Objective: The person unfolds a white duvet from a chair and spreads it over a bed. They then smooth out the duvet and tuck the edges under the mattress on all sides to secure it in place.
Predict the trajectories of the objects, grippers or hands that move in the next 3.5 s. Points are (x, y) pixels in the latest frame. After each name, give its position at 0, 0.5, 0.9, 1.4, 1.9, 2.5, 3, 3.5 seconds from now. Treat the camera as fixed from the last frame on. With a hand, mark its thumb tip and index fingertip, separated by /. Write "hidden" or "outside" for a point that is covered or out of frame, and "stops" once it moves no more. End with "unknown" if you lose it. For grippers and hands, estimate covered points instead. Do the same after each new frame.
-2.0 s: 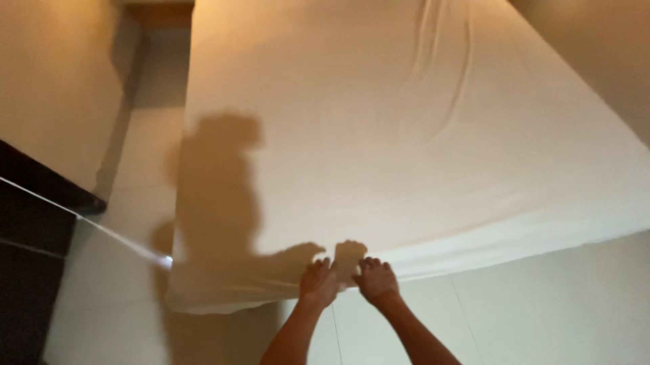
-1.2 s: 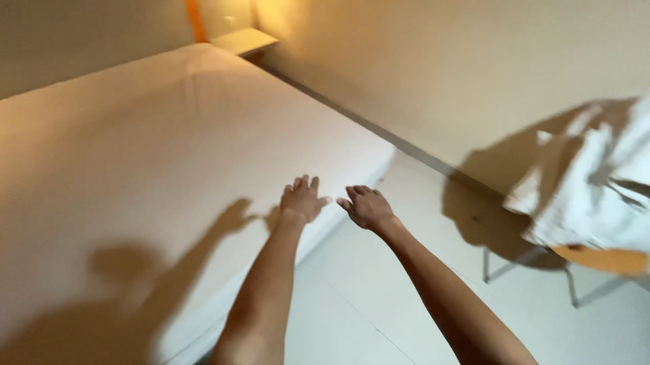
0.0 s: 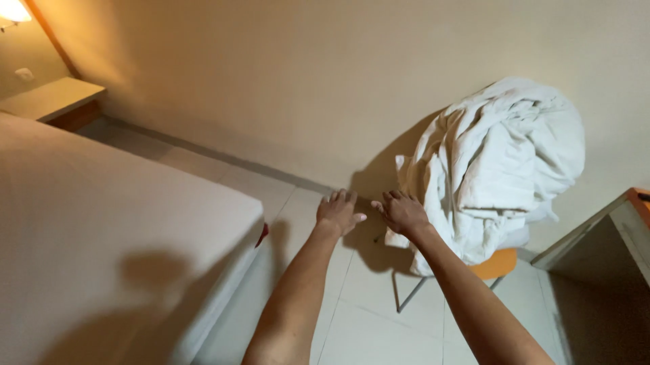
white duvet: (490, 167) (490, 167) (490, 167) (490, 167) (494, 118) (463, 116) (460, 120) (480, 133)
left hand: (364, 216)/(352, 191) (374, 192)/(363, 166) (409, 160)/(403, 133) (435, 141)/(432, 103) (437, 136)/(418, 96) (417, 136)/(405, 104) (408, 132)/(403, 121) (413, 128)/(397, 103)
right hand: (374, 203)/(385, 197) (392, 167)/(402, 158) (442, 151)/(448, 134) (474, 140)/(482, 114) (456, 130)/(457, 93) (440, 130)/(439, 98) (437, 117)/(436, 106) (454, 99)/(452, 86)

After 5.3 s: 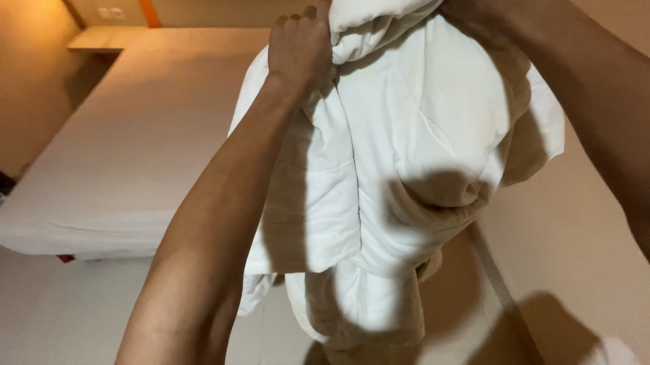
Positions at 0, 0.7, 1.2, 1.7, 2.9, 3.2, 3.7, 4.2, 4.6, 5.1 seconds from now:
white duvet: (381, 167) (356, 137) (342, 120) (339, 166) (324, 210) (324, 210) (324, 210) (324, 210) (331, 204) (325, 169)

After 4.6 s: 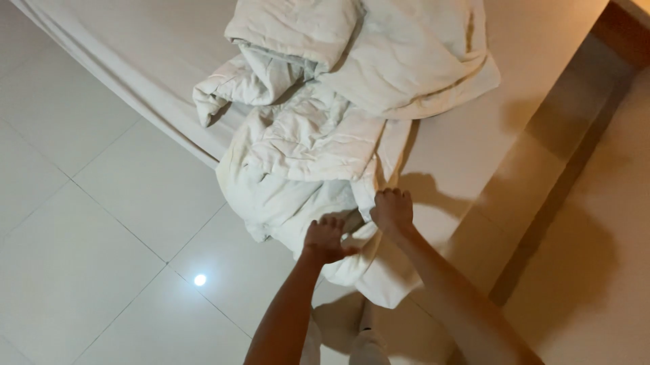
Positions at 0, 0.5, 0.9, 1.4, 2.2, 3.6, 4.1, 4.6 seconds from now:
white duvet: (340, 122) (336, 92) (324, 110) (314, 88) (276, 87) (255, 108) (230, 70) (214, 18)
left hand: (357, 253)/(339, 220) (403, 189)/(390, 188) (418, 167)/(403, 160) (317, 179)/(307, 172) (193, 100)/(169, 61) (189, 76)/(185, 61) outside outside
right hand: (378, 210)/(382, 204) (410, 152)/(417, 137) (421, 98)/(429, 79) (368, 109)/(374, 98) (264, 66)/(271, 47) (196, 44)/(199, 25) outside outside

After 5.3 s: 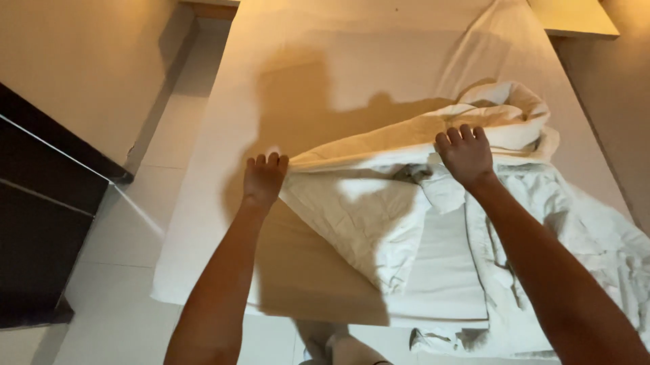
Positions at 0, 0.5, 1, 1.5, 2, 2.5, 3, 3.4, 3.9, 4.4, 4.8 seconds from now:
white duvet: (472, 198) (461, 220) (460, 212) (487, 213) (477, 245) (426, 233) (381, 250) (347, 235) (334, 239) (328, 242) (334, 248)
left hand: (278, 172)/(281, 164) (285, 202)/(286, 199) (308, 243)/(313, 234) (314, 251)/(318, 246) (282, 276)/(287, 269) (221, 277)/(226, 266) (225, 266)/(229, 260) (237, 282)/(246, 279) (238, 294)/(250, 294) (226, 301)/(234, 293) (249, 298)/(254, 296)
right hand: (443, 147)/(446, 144) (398, 208)/(404, 207) (367, 294)/(376, 284) (380, 319)/(383, 317) (312, 350)/(316, 349) (260, 348)/(263, 349) outside/(195, 361) (211, 323)/(232, 326) (232, 325)/(235, 324) (240, 315)/(243, 316) (244, 314)/(243, 319)

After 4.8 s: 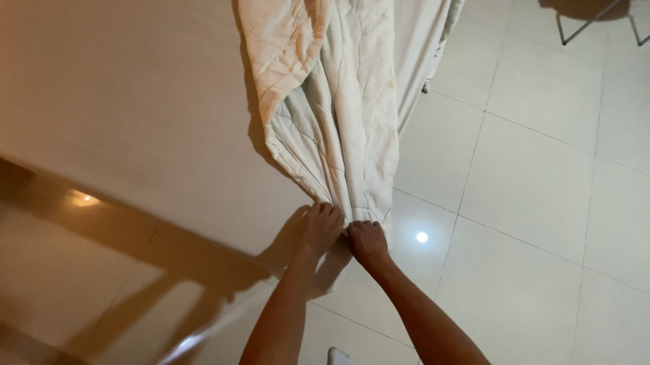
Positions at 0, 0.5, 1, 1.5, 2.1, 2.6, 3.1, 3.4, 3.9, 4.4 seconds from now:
white duvet: (330, 91) (346, 95) (351, 99) (357, 83) (367, 59) (384, 58) (359, 58) (368, 62) (382, 79) (387, 71)
left hand: (337, 223)/(335, 219) (342, 190)/(345, 186) (347, 162)/(349, 160) (346, 169)/(347, 169) (312, 103)/(308, 90) (315, 118)/(312, 118) (282, 96)/(280, 97) (276, 132)/(272, 136) (277, 119)/(269, 116) (268, 89)/(276, 67)
right hand: (350, 235)/(354, 238) (351, 209)/(359, 213) (354, 177)/(367, 183) (374, 189)/(377, 189) (379, 186)/(379, 184) (341, 133)/(342, 121) (323, 150)/(325, 145) (291, 90)/(312, 106) (285, 81)/(293, 77) (278, 96)/(283, 98)

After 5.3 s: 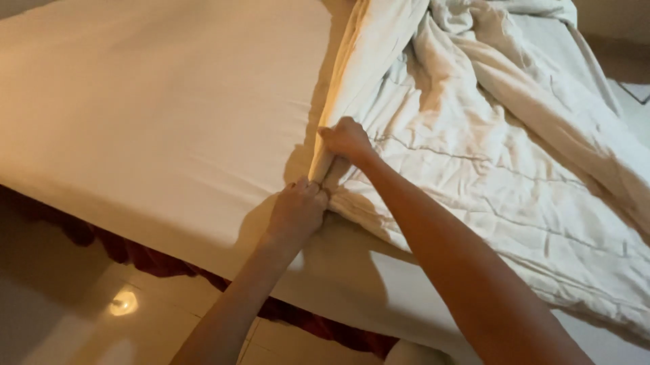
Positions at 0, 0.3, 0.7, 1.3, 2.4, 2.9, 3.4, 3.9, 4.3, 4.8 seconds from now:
white duvet: (477, 132) (457, 123) (398, 110) (412, 104) (403, 75) (407, 75) (358, 76) (360, 86) (356, 72) (343, 77)
left hand: (323, 209)/(321, 201) (306, 198)/(311, 183) (241, 152)/(241, 137) (274, 156)/(295, 141) (256, 177)/(260, 168) (258, 145)/(256, 143) (232, 156)/(234, 156) (270, 143)/(277, 136) (272, 173)/(272, 165) (251, 130)/(260, 123)
right hand: (318, 131)/(336, 148) (314, 140)/(321, 136) (278, 170)/(276, 160) (292, 186)/(291, 178) (300, 187)/(303, 174) (294, 192)/(307, 183) (299, 173)/(306, 163) (274, 171)/(278, 168) (300, 173)/(301, 165) (278, 178)/(278, 172)

